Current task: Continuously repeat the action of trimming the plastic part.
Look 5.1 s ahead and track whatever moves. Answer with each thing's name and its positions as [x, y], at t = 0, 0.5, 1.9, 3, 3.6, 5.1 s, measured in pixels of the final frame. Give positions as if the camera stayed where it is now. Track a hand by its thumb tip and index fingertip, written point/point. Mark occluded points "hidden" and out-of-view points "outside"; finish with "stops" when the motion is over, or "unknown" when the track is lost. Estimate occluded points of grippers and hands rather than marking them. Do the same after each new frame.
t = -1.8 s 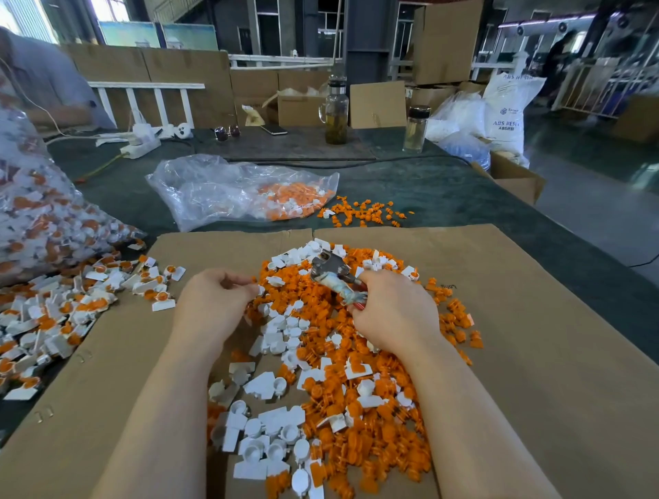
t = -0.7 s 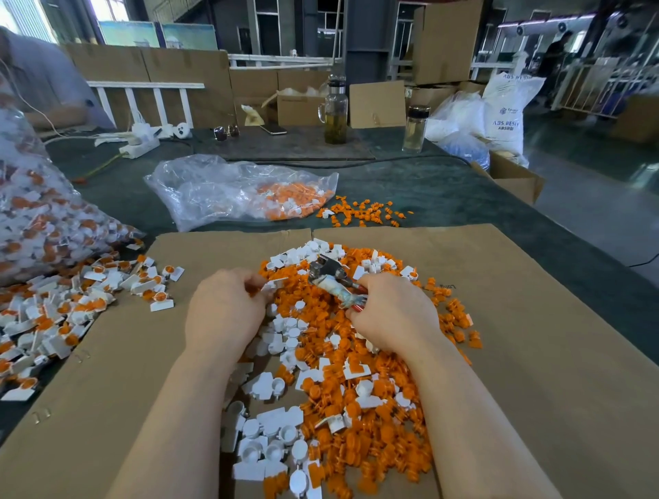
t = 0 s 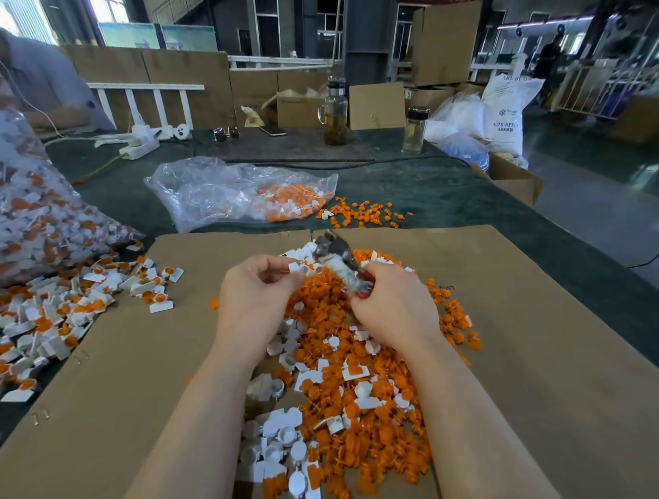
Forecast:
metal pliers with taped handle: [340, 262] [359, 224] [341, 228] [337, 249] [337, 236] [326, 266]
white plastic part: [297, 268] [316, 266] [320, 258] [296, 252] [315, 261] [287, 247]
orange plastic plug: hidden [333, 259] [329, 257] [304, 249] [326, 263] [297, 246]
left hand: [305, 266]/[297, 263] [322, 272]/[317, 269] [323, 266]/[318, 264] [300, 252]/[299, 252] [322, 260]/[315, 263] [293, 248]/[294, 249]
right hand: [351, 286]/[357, 286] [339, 253]/[341, 251] [331, 261]/[336, 252] [332, 286]/[332, 279] [329, 267]/[330, 257] [339, 302]/[326, 298]

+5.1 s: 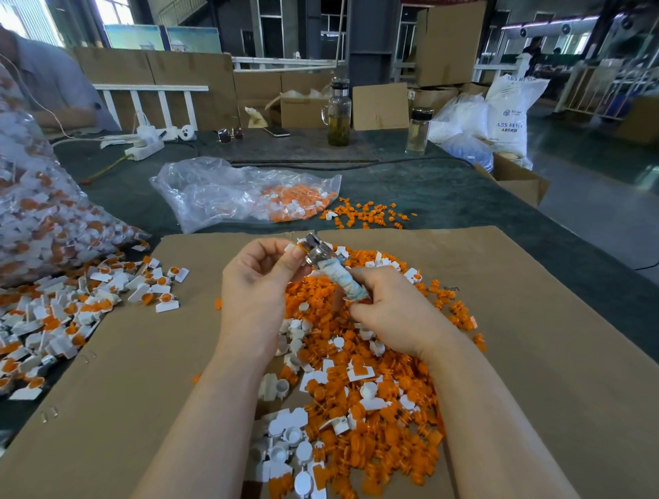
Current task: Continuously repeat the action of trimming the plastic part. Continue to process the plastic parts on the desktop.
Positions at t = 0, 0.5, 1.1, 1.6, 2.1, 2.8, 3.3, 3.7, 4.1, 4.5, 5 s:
metal pliers with taped handle: [332, 266] [350, 257] [347, 271] [328, 290] [338, 276] [350, 246] [350, 231] [355, 230] [350, 232] [342, 236] [349, 242]
white plastic part: [292, 248] [193, 280] hidden hidden hidden hidden hidden hidden hidden hidden hidden
orange plastic plug: [303, 247] [184, 277] hidden hidden hidden hidden hidden hidden hidden hidden hidden
white plastic part: hidden hidden hidden [286, 286] [279, 279] [292, 272] [318, 266] [325, 260] [327, 258] [323, 260] [310, 261]
orange plastic plug: hidden hidden hidden hidden hidden hidden [332, 265] [337, 259] [336, 258] [334, 260] [318, 257]
left hand: [299, 249]/[299, 250] [192, 286]/[200, 276] [215, 260]/[207, 250] [283, 289]/[284, 275] [280, 273]/[284, 267] [311, 273]/[294, 264] [324, 270]/[321, 270] [330, 269]/[328, 267] [332, 265]/[328, 264] [331, 258]/[325, 266] [312, 257]/[311, 261]
right hand: [344, 303]/[331, 298] [354, 282]/[359, 288] [361, 296]/[359, 285] [339, 310]/[343, 296] [347, 299]/[355, 290] [351, 275]/[353, 268] [337, 262]/[339, 255] [338, 255]/[347, 250] [337, 261]/[345, 254] [338, 267]/[341, 258] [348, 278]/[345, 271]

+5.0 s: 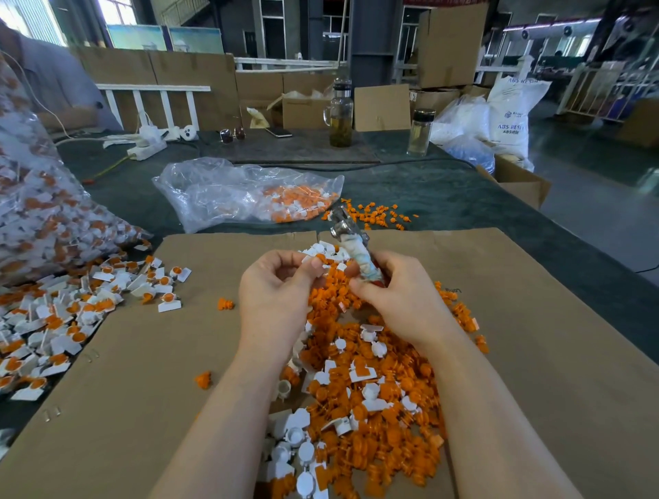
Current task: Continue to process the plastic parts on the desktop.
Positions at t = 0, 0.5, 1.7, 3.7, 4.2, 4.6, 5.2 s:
metal pliers with taped handle: [351, 243] [351, 239] [345, 262] [349, 269] [323, 297] [341, 272] [328, 292]
white plastic part: [312, 261] [317, 262] [300, 254] hidden hidden hidden hidden
orange plastic plug: [320, 258] [328, 263] [308, 251] hidden hidden hidden hidden
left hand: [314, 258]/[313, 262] [322, 259]/[318, 264] [305, 252]/[305, 254] [229, 257]/[220, 249] [308, 343]/[299, 311] [311, 336]/[303, 317] [309, 332]/[304, 318]
right hand: [350, 279]/[347, 271] [337, 270]/[341, 262] [343, 297]/[342, 286] [360, 294]/[363, 289] [330, 318]/[336, 303] [347, 295]/[353, 287] [340, 312]/[347, 296]

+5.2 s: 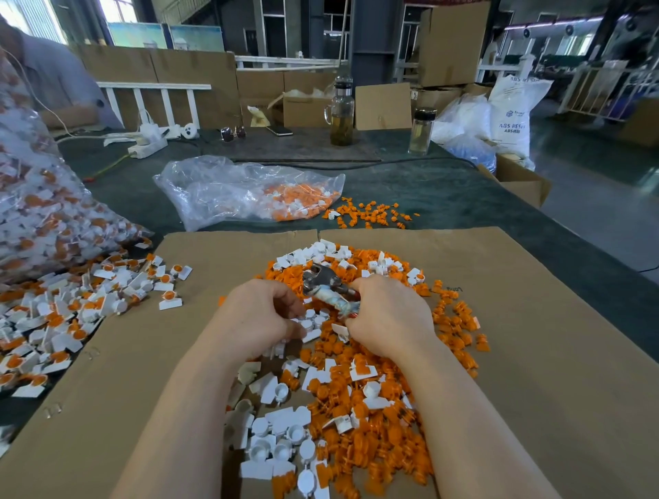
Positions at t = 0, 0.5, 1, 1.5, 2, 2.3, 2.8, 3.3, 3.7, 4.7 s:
metal pliers with taped handle: [328, 290] [355, 254] [351, 238] [352, 230] [351, 230] [346, 234] [341, 236] [350, 243] [338, 265] [332, 267]
white plastic part: [297, 322] [309, 289] [303, 269] [319, 262] [327, 261] [328, 263] [321, 262] [310, 254] [298, 247] [282, 247]
orange plastic plug: hidden hidden hidden [333, 264] [338, 262] [338, 263] [333, 262] [320, 254] [308, 246] [289, 244]
left hand: [309, 330]/[305, 316] [312, 285]/[313, 278] [318, 279]/[309, 271] [326, 271]/[318, 267] [333, 264]/[329, 259] [333, 265]/[332, 261] [330, 259]/[323, 262] [317, 256]/[313, 255] [305, 251]/[304, 248] [284, 250]/[284, 249]
right hand: [341, 310]/[348, 295] [339, 279]/[361, 275] [341, 269]/[343, 258] [337, 263]/[345, 248] [338, 262]/[348, 245] [339, 264]/[345, 253] [338, 270]/[338, 259] [341, 278]/[340, 266] [334, 302]/[331, 286] [337, 296]/[332, 293]

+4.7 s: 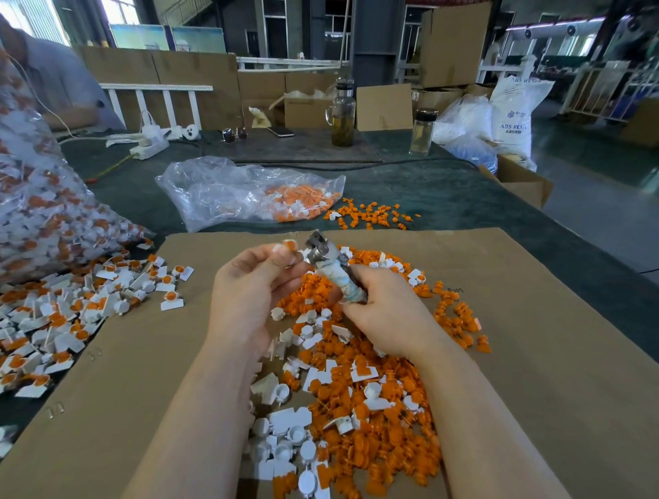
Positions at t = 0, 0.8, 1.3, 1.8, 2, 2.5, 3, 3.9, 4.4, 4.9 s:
metal pliers with taped handle: [333, 268] [356, 272] [345, 283] [345, 279] [351, 263] [352, 263] [335, 288] [355, 239] stops
white plastic part: hidden [278, 313] [279, 311] [285, 293] [294, 278] [294, 267] [272, 262] [312, 269] [320, 271] [322, 269]
right hand: [338, 297]/[333, 294] [367, 295]/[372, 291] [354, 301]/[361, 287] [355, 300]/[365, 293] [352, 286]/[365, 279] [358, 286]/[363, 281] [348, 307]/[353, 287] [331, 264]/[343, 262] [341, 260]/[348, 256] [339, 262]/[344, 255]

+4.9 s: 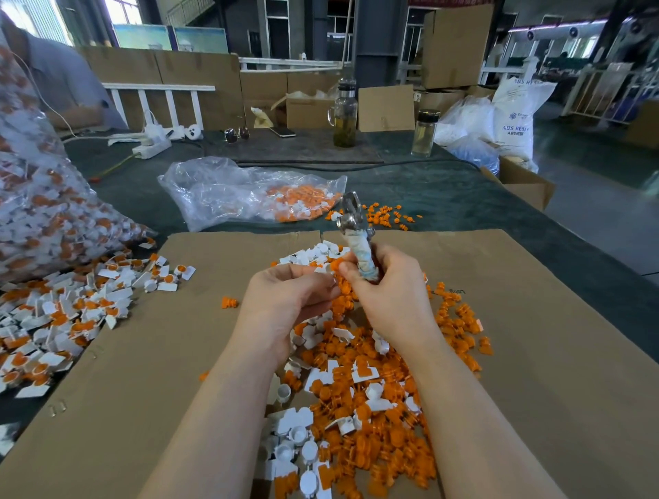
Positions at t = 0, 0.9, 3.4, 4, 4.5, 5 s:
metal pliers with taped handle: [356, 236] [350, 240] [366, 268] [332, 303] [337, 268] [327, 297]
white plastic part: [324, 270] [326, 261] hidden [132, 307] stops
white plastic part: hidden hidden hidden hidden [325, 300] [264, 259]
left hand: [332, 279]/[326, 279] [340, 267]/[324, 269] [151, 263]/[147, 260] [277, 286]/[272, 283] [337, 306]/[328, 302] [273, 265]/[263, 259]
right hand: [341, 262]/[347, 255] [342, 268]/[345, 261] [371, 291]/[381, 290] [328, 329]/[348, 326] [329, 293]/[339, 292] [329, 320]/[344, 317]

